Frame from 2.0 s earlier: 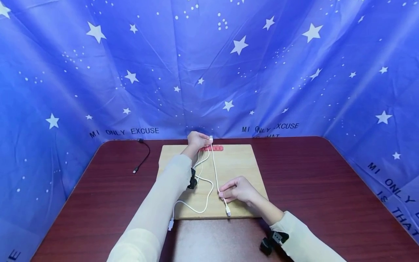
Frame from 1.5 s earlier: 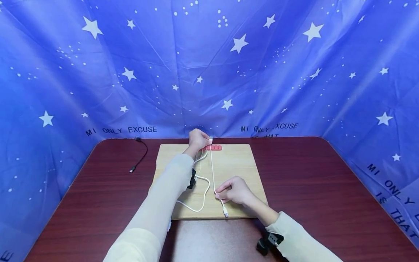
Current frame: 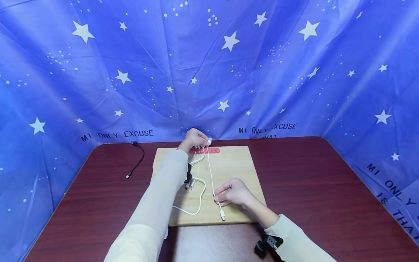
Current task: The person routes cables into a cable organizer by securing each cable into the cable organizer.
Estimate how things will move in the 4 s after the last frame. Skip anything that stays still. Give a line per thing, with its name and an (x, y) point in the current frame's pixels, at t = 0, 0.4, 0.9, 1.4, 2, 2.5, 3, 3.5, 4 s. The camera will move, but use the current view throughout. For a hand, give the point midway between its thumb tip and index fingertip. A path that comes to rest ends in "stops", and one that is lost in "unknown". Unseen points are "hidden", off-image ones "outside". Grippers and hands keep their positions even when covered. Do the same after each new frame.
short white USB cable: (211, 178) (211, 180) (204, 173) stops
left hand: (212, 142) (212, 144) (208, 139) (192, 138) (176, 148) (162, 153) (147, 156) (137, 154) (137, 148)
right hand: (217, 198) (217, 200) (220, 192) (220, 191) (212, 186) (207, 183) (195, 183) (183, 184) (177, 184)

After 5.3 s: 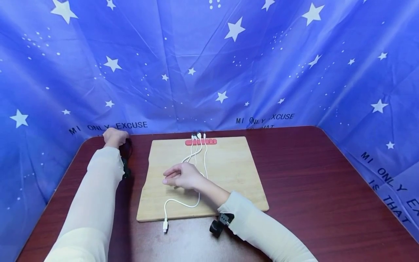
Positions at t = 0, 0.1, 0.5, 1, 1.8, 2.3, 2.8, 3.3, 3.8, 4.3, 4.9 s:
short black USB cable: (130, 150) (130, 150) (132, 154) (131, 170) (130, 231) outside (159, 257) (188, 231) (186, 236) (192, 227) (198, 222)
left hand: (126, 139) (126, 138) (125, 138) (136, 143) (153, 147) (166, 148) (181, 150) (197, 150) (198, 146) (199, 144) (197, 140)
right hand: (165, 180) (165, 179) (165, 171) (168, 169) (181, 171) (189, 171) (196, 170) (196, 171) (194, 173) (198, 175) (200, 183)

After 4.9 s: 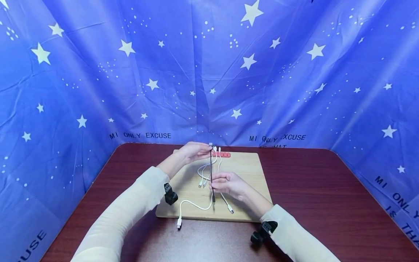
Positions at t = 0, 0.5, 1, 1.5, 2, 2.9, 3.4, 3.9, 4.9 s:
short black USB cable: (211, 173) (214, 173) (220, 169) (223, 167) stops
left hand: (213, 148) (217, 147) (217, 145) (221, 143) (223, 142) (227, 143) (229, 143) (229, 143) (226, 144)
right hand: (214, 184) (218, 188) (224, 186) (228, 182) (228, 181) (229, 179) (230, 179) (229, 179) (229, 176)

